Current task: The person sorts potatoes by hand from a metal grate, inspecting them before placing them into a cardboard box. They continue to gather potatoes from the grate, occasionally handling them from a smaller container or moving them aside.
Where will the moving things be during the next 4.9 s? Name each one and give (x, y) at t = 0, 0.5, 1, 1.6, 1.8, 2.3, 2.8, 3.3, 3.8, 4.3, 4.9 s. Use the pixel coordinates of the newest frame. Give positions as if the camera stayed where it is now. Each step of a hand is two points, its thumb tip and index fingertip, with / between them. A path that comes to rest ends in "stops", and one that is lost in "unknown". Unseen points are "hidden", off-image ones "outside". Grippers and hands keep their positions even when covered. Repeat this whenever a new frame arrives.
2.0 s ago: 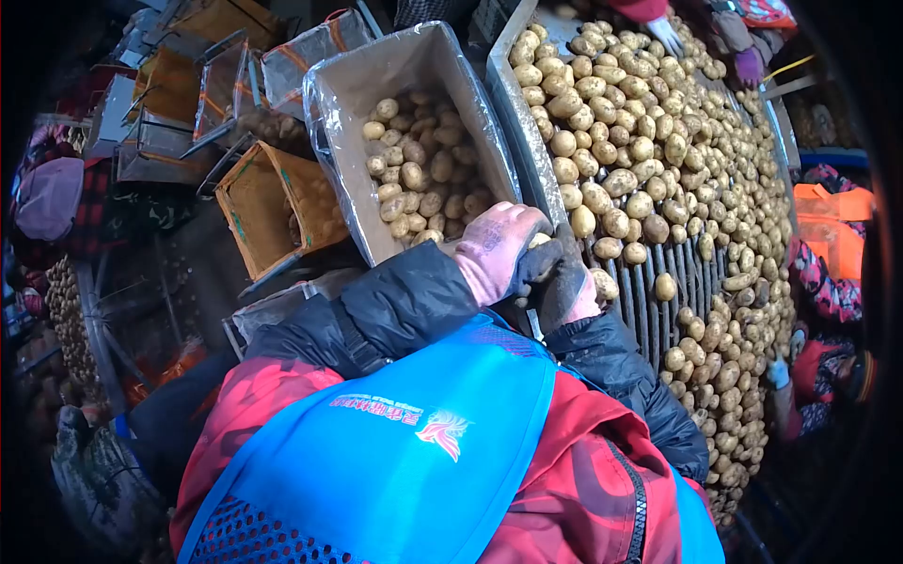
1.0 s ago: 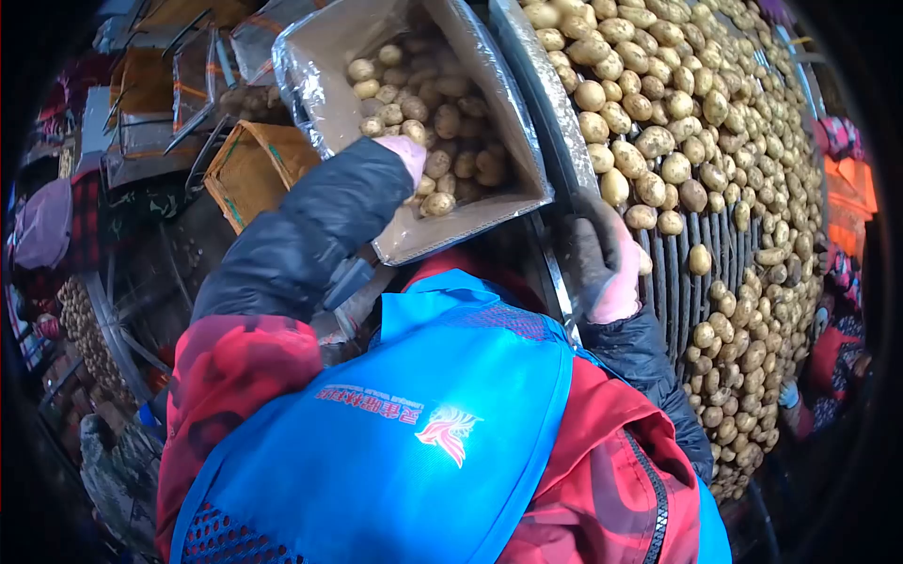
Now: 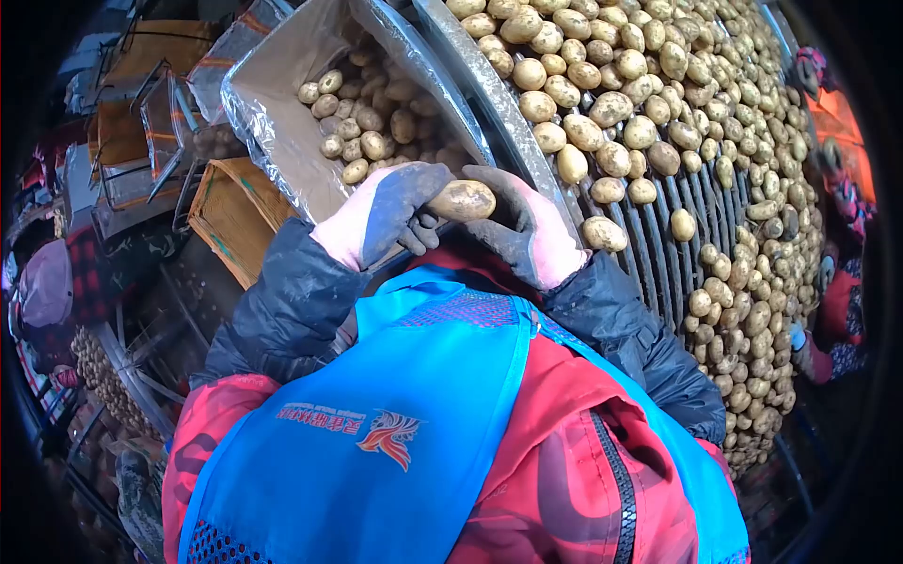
pale oval potato: (604, 234) (604, 234) (629, 237) (655, 241) (692, 150) hidden hidden hidden hidden hidden hidden
large speckled potato: hidden hidden hidden hidden hidden hidden hidden (681, 280) (638, 256) stops
left hand: (439, 170)/(452, 197) (453, 214)/(457, 186) (413, 183)/(419, 173) (424, 97)/(435, 60) (569, 214)/(618, 199) (625, 234)/(663, 221) (631, 215)/(661, 197) (670, 268)/(667, 240) (664, 221)/(658, 231) (664, 221)/(661, 236) (651, 209)/(660, 263)
right hand: (470, 232)/(468, 175) (471, 224)/(476, 172) (554, 241)/(563, 199) (633, 252)/(667, 236) (644, 224)/(695, 191) (732, 333)/(751, 347) (753, 307)/(775, 312) (669, 290)/(692, 262) (783, 338)/(785, 346) (705, 328)/(740, 323) (716, 353)/(733, 348)

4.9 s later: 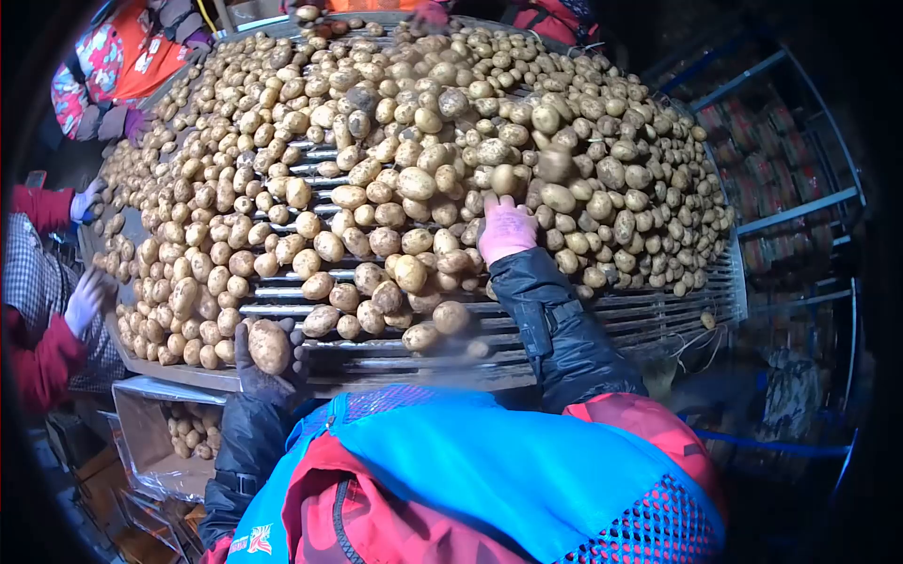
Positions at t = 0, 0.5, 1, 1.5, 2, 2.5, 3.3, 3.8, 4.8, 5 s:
large speckled potato: (269, 347) (294, 339) (303, 332) (278, 338) (240, 373) (202, 431) hidden hidden hidden hidden
round yellow potato: hidden hidden (349, 335) (320, 335) (278, 374) (226, 429) hidden hidden hidden hidden
large brown potato: hidden hidden hidden (495, 219) (262, 332) (176, 416) hidden hidden hidden hidden
left hand: (236, 323)/(284, 322) (262, 306)/(321, 315) (270, 300)/(334, 281) (240, 320)/(306, 289) (201, 359)/(239, 323) (187, 425)/(195, 391) (162, 542)/(156, 521) (213, 402)/(192, 381) (276, 319)/(270, 276) (285, 327)/(276, 291)
right hand: (481, 223)/(487, 194) (478, 260)/(489, 235) (472, 232)/(471, 191) (482, 223)/(485, 197) (257, 330)/(248, 295) (166, 410)/(161, 387) (192, 360)/(198, 352) (265, 373)/(258, 357) (341, 233)/(342, 210) (388, 211)/(383, 173)

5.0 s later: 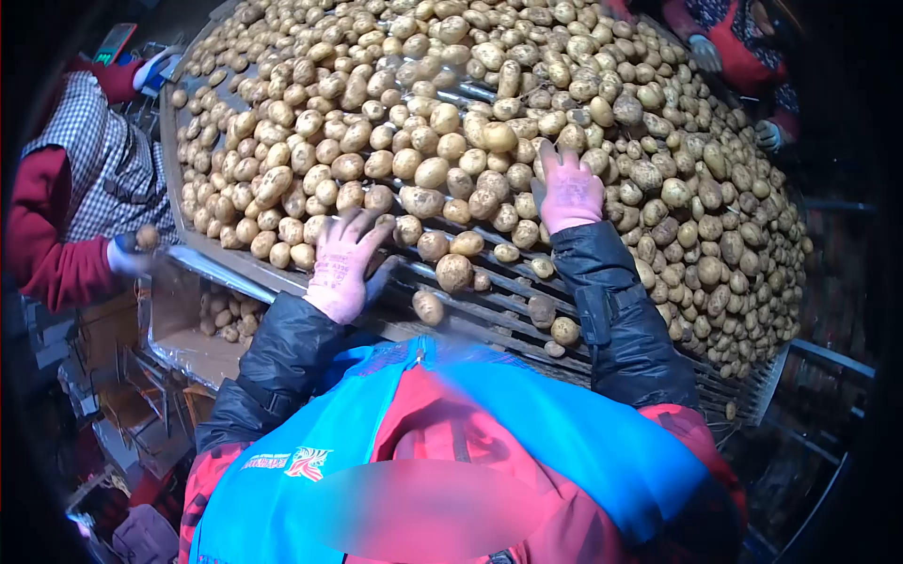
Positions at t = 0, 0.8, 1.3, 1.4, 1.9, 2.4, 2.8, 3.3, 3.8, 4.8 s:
pale blemished potato: hidden (347, 283) (315, 252) (284, 299) (132, 418) hidden hidden hidden hidden hidden
left hand: (387, 261)/(393, 222) (303, 275)/(334, 260) (233, 322)/(255, 298) (246, 322)/(270, 296) (146, 410)/(150, 392) (399, 340)/(414, 304) (424, 315)/(441, 278) (392, 246)/(412, 215) (433, 252)/(458, 236) (414, 312)/(429, 284)
right hand: (534, 184)/(543, 145) (417, 207)/(404, 181) (311, 280)/(298, 247) (290, 324)/(270, 283) (315, 303)/(307, 277) (575, 312)/(615, 281) (450, 311)/(479, 257) (507, 267)/(487, 239) (542, 302)/(538, 280) (425, 320)/(420, 280)

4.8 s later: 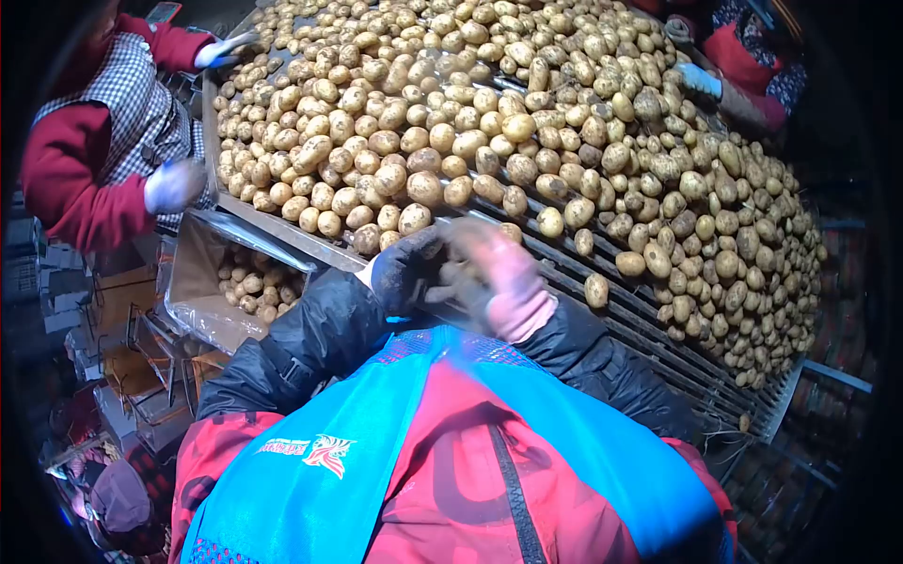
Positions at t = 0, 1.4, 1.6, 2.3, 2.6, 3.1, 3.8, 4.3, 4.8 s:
handful of small potatoes: hidden (335, 256) (326, 259) (294, 272) (265, 293) (163, 340) hidden hidden hidden
brown oval potato: hidden hidden hidden (449, 194) (386, 257) (338, 305) (174, 352) hidden hidden
left hand: (442, 267)/(458, 245) (300, 246)/(338, 225) (291, 247)/(331, 225) (260, 270)/(291, 242) (238, 292)/(257, 266) (151, 349)/(157, 336) (164, 358)/(171, 354) (249, 264)/(252, 243) (419, 251)/(437, 207)
right hand: (453, 273)/(451, 233) (381, 149)/(385, 134) (381, 149)/(389, 135) (435, 176)/(429, 164) (370, 252)/(355, 230) (311, 275)/(316, 282) (240, 282)/(253, 273) (358, 252)/(352, 255) (528, 269)/(531, 253)

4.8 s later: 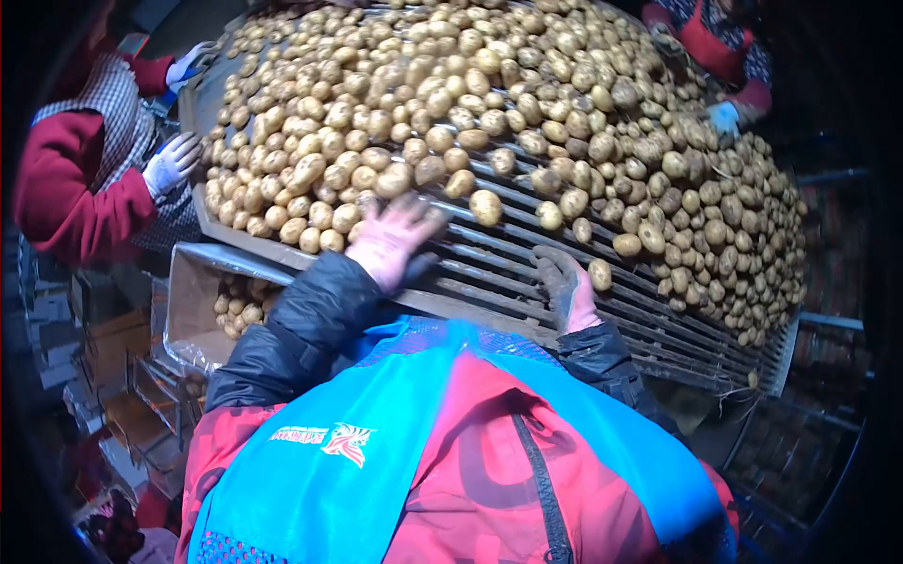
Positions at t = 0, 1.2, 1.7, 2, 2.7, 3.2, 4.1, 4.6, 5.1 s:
handful of small potatoes: hidden hidden hidden hidden (461, 282) (475, 252) (445, 281) (382, 300) (280, 280)
long pale potato: hidden hidden hidden hidden hidden hidden (590, 241) (389, 268) (282, 250)
left hand: (429, 258)/(442, 213) (411, 240)/(419, 201) (395, 230)/(394, 196) (397, 228)/(394, 195) (486, 256)/(501, 255) (458, 218)/(490, 233) (456, 232)/(488, 245) (346, 261)/(391, 255) (252, 250)/(274, 238)
right hand: (536, 263)/(536, 247) (486, 252)/(492, 207) (506, 259)/(515, 217) (565, 214)/(573, 194) (598, 197)/(615, 174) (510, 218)/(513, 196) (589, 230)/(584, 224) (441, 243)/(432, 212) (483, 229)/(508, 183)

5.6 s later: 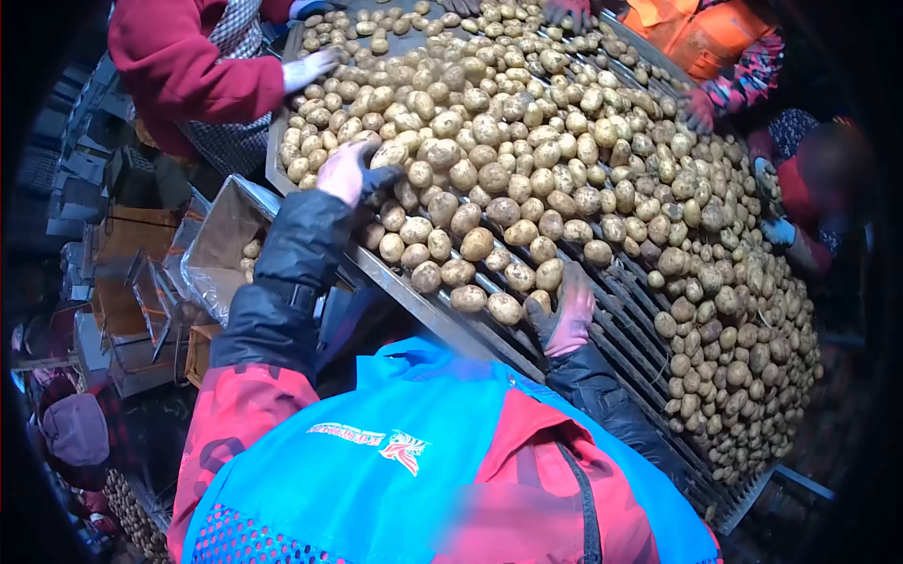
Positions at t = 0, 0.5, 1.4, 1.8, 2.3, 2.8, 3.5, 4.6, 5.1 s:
handful of small potatoes: (306, 297) (283, 329) (399, 298) (410, 270) (407, 276) (412, 246) (426, 253) stops
long pale potato: (388, 155) (268, 292) (397, 252) (379, 200) stops
left hand: (396, 172)/(377, 147) (251, 309)/(281, 284) (366, 250)/(409, 261) (387, 223)/(434, 239) (387, 232)/(433, 257) (393, 207)/(442, 223) (414, 212)/(451, 241) (421, 209)/(456, 235) (429, 214)/(464, 230)
right hand: (523, 303)/(569, 262) (527, 304)/(564, 261) (515, 320)/(555, 274) (477, 280)/(480, 232) (450, 148)/(435, 110) (539, 248)/(580, 208) (485, 114)/(525, 80) (500, 225)/(502, 188) (620, 168)/(621, 169)

